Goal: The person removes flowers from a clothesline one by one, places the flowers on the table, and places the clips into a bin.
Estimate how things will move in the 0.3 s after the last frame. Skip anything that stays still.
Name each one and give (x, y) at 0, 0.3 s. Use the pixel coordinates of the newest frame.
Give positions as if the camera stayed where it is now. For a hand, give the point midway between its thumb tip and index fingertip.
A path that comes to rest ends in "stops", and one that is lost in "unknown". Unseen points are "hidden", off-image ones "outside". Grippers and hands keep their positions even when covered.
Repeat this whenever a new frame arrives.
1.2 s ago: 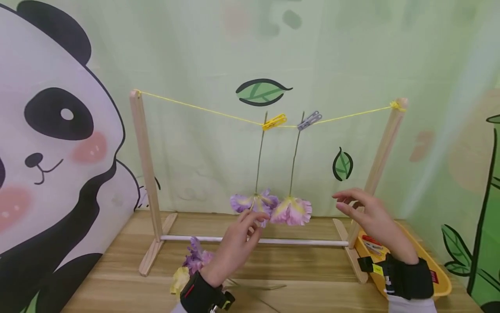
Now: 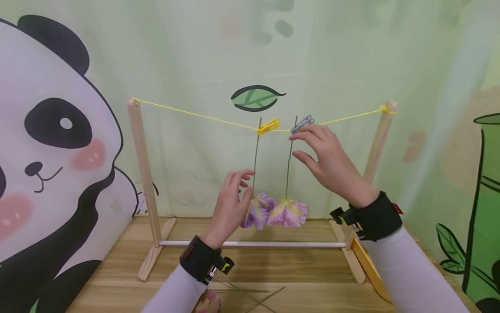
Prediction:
left hand: (250, 178) (249, 168)
right hand: (286, 148) (279, 134)

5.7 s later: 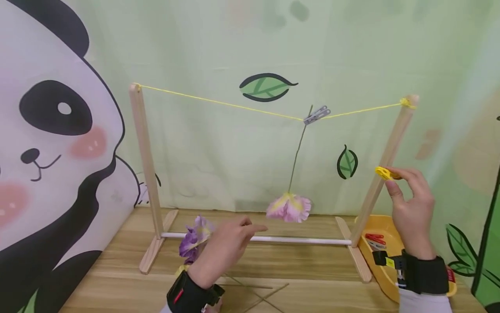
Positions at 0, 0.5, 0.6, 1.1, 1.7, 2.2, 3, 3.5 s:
yellow clothespin: (385, 174) (406, 182) (407, 184) (386, 221) (378, 249) (378, 249) hidden hidden
right hand: (373, 173) (392, 181) (393, 183) (375, 217) (368, 236) (360, 221) (337, 195) unknown

